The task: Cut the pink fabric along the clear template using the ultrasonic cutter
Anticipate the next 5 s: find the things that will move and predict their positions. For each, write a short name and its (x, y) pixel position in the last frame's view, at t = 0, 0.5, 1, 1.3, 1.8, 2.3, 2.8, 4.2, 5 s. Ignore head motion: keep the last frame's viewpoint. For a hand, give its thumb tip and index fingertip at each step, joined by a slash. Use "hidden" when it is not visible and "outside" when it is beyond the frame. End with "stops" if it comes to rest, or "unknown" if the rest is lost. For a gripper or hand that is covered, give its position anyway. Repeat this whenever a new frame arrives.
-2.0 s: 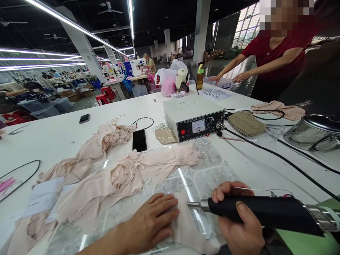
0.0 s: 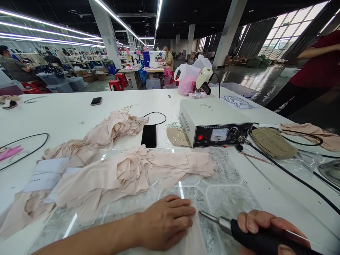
black handheld ultrasonic cutter: hidden (262, 237) (257, 233) (257, 231) (271, 236) outside outside outside outside
pale pink fabric piece: (189, 242) (189, 242) (189, 242) (189, 242) (189, 242) (189, 242) (189, 242) (162, 230) (160, 228)
left hand: (188, 234)/(191, 228) (187, 234)/(191, 229) (187, 235)/(190, 230) (186, 236)/(189, 230) (186, 233)/(194, 226) (189, 235)/(199, 225) (190, 235)/(199, 222) (200, 241)/(206, 238) (203, 240)/(209, 237)

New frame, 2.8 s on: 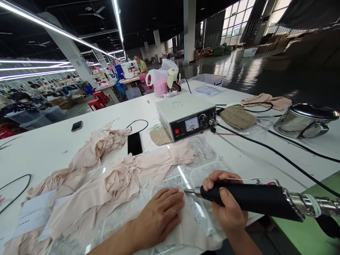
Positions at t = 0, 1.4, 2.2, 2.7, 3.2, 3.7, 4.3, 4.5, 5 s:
black handheld ultrasonic cutter: (249, 198) (248, 198) (248, 196) (249, 197) (248, 197) (245, 195) (257, 204) (254, 201) (250, 197)
pale pink fabric piece: (173, 230) (153, 222) stops
left hand: (180, 218)/(186, 205) (186, 219)/(192, 215) (188, 217)/(194, 213) (188, 219)/(194, 215) (185, 223)/(190, 216) stops
right hand: (221, 185)/(221, 182) (220, 184)/(221, 183) (221, 184)/(221, 182) (220, 183)/(222, 182) (220, 183)/(221, 182) (219, 183)/(219, 181) (229, 189)/(227, 188) (226, 188)/(225, 186) (222, 187)/(223, 188)

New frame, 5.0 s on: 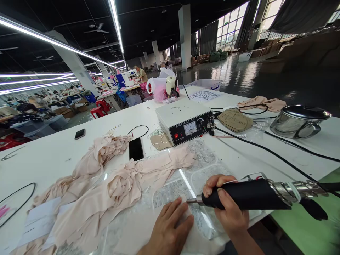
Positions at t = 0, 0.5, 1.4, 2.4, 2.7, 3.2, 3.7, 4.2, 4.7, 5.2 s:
black handheld ultrasonic cutter: (244, 196) (242, 192) (251, 197) (251, 198) (252, 199) (258, 212) (254, 225) (254, 222) (278, 233) (265, 230)
pale pink fabric piece: (154, 223) (154, 223) (160, 219) stops
left hand: (188, 227)/(192, 218) (188, 226)/(192, 219) (193, 236)/(198, 226) (191, 236)/(196, 223) (192, 237)/(196, 226) (196, 241)/(199, 229) (197, 241)/(199, 231) (195, 240)/(199, 230) (188, 230)/(191, 217) (189, 234)/(191, 226)
right hand: (219, 187)/(220, 188) (216, 183)/(215, 183) (222, 187)/(223, 185) (224, 187)/(224, 185) (223, 188)/(224, 185) (233, 198)/(232, 193) (240, 211)/(238, 206) (230, 208)/(233, 207) (256, 217)/(251, 211) (241, 215)/(239, 210)

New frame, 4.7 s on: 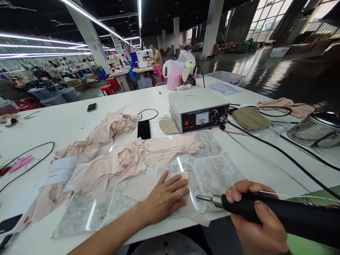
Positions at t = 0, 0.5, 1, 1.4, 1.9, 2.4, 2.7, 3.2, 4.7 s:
black handheld ultrasonic cutter: (275, 213) (263, 209) (255, 204) (259, 203) (276, 223) (275, 227) (274, 221) (241, 209) (233, 202)
left hand: (185, 202)/(188, 193) (185, 205)/(187, 199) (186, 206)/(188, 199) (184, 202)/(186, 196) (179, 206)/(184, 200) (183, 217)/(190, 207) (183, 222)/(191, 209) (186, 226)/(190, 211) (188, 237)/(190, 212)
right hand: (257, 198)/(253, 194) (242, 195)/(240, 191) (235, 192)/(235, 189) (232, 189)/(231, 188) (254, 208)/(246, 201) (252, 213)/(244, 208) (255, 208)/(248, 203) (232, 199)/(232, 196) (222, 193)/(223, 190)

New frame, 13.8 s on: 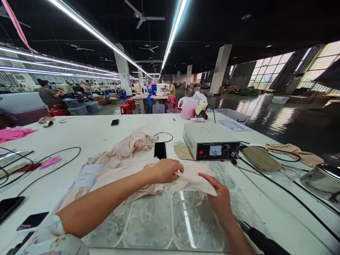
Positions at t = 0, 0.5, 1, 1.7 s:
pale pink fabric piece: (192, 177) (191, 219) (192, 220) (196, 223)
left hand: (177, 175)/(181, 173) (159, 210)/(160, 214) (161, 217)/(168, 216) (175, 231)/(177, 231)
right hand: (202, 181)/(198, 175) (219, 224)/(207, 218) (226, 234)/(211, 221) (220, 228)/(214, 213)

